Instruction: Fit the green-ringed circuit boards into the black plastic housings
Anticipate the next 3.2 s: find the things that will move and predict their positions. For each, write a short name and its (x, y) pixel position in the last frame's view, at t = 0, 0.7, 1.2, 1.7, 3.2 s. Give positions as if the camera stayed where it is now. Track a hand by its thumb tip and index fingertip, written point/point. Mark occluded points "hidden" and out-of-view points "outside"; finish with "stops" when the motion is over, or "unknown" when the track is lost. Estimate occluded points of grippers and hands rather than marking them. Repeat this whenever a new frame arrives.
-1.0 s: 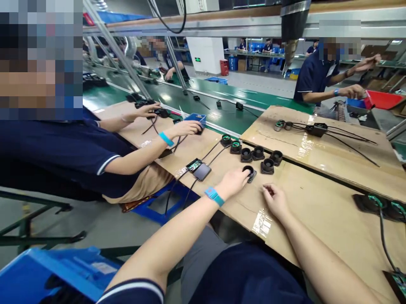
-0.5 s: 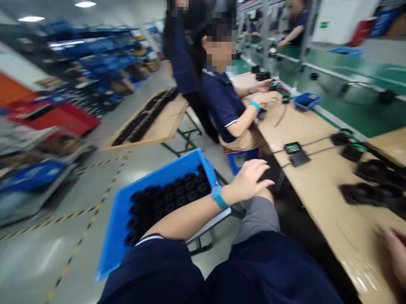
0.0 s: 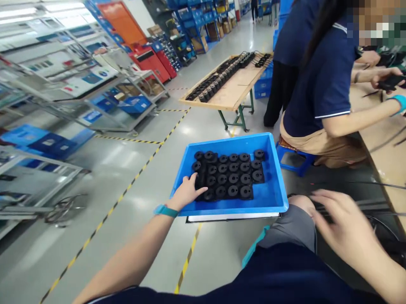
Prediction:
bunch of black plastic housings: (200, 180) hidden hidden outside outside
bunch of black plastic housings: (257, 176) (258, 166) (286, 188) hidden hidden
right hand: (310, 210)/(308, 200) (252, 178)/(252, 172) (285, 209)/(283, 190) unknown

